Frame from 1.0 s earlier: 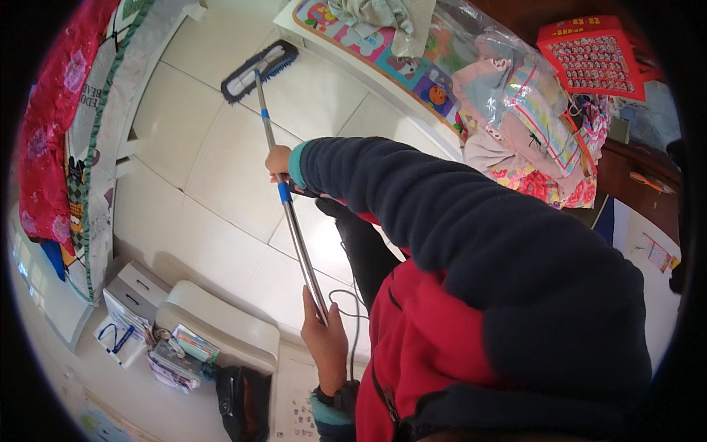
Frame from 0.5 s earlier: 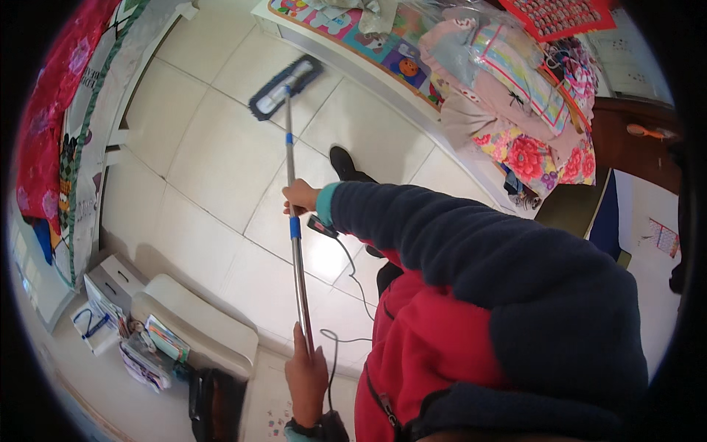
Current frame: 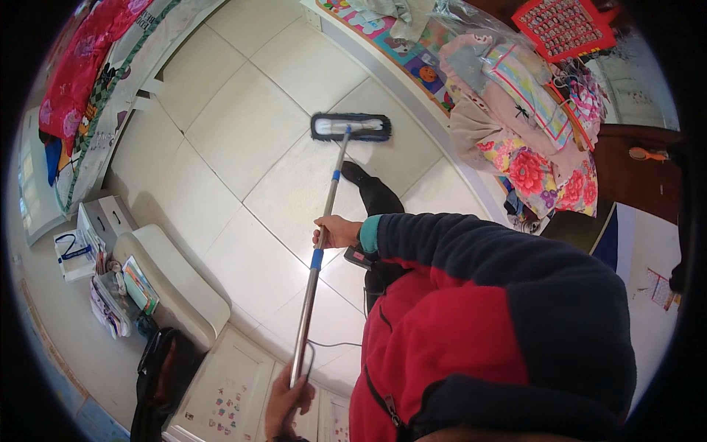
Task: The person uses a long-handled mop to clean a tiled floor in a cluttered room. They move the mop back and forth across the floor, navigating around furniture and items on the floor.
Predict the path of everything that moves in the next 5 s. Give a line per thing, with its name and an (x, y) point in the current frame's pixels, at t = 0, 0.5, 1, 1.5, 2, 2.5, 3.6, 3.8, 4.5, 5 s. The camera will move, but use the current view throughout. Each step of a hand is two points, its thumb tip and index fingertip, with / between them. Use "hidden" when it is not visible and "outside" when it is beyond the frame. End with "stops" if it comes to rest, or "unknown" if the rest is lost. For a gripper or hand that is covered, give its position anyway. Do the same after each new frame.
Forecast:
long-handled flat mop: (331, 197) (284, 59) (280, 72) (364, 268) (343, 260) (273, 196) (386, 399) (379, 420) outside outside
left hand: (306, 376)/(305, 360) (320, 203)/(315, 197) (331, 199)/(339, 198) (418, 394)/(419, 387) (421, 382)/(424, 374) (313, 223)/(327, 214) (488, 430)/(484, 425) (481, 441)/(474, 437) outside outside/(471, 441)
right hand: (315, 219)/(315, 226) (291, 109)/(293, 118) (307, 127)/(307, 125) (385, 305)/(384, 299) (364, 297)/(366, 295) (274, 153)/(279, 160) (423, 394)/(426, 389) (412, 413)/(418, 409) (339, 441)/outside (327, 435)/(331, 435)

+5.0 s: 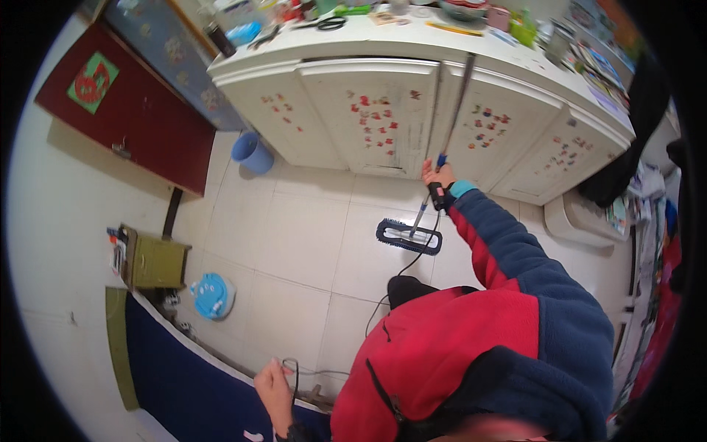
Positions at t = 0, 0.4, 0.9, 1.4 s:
long-handled flat mop: (437, 169) (400, 131) (400, 131) hidden
left hand: (276, 363)/(286, 373) (253, 305)/(260, 310) (193, 291)/(198, 298) (158, 215)/(162, 215)
right hand: (437, 158)/(429, 160) (460, 141)/(448, 140) (337, 141)/(336, 142) (246, 124)/(245, 125)

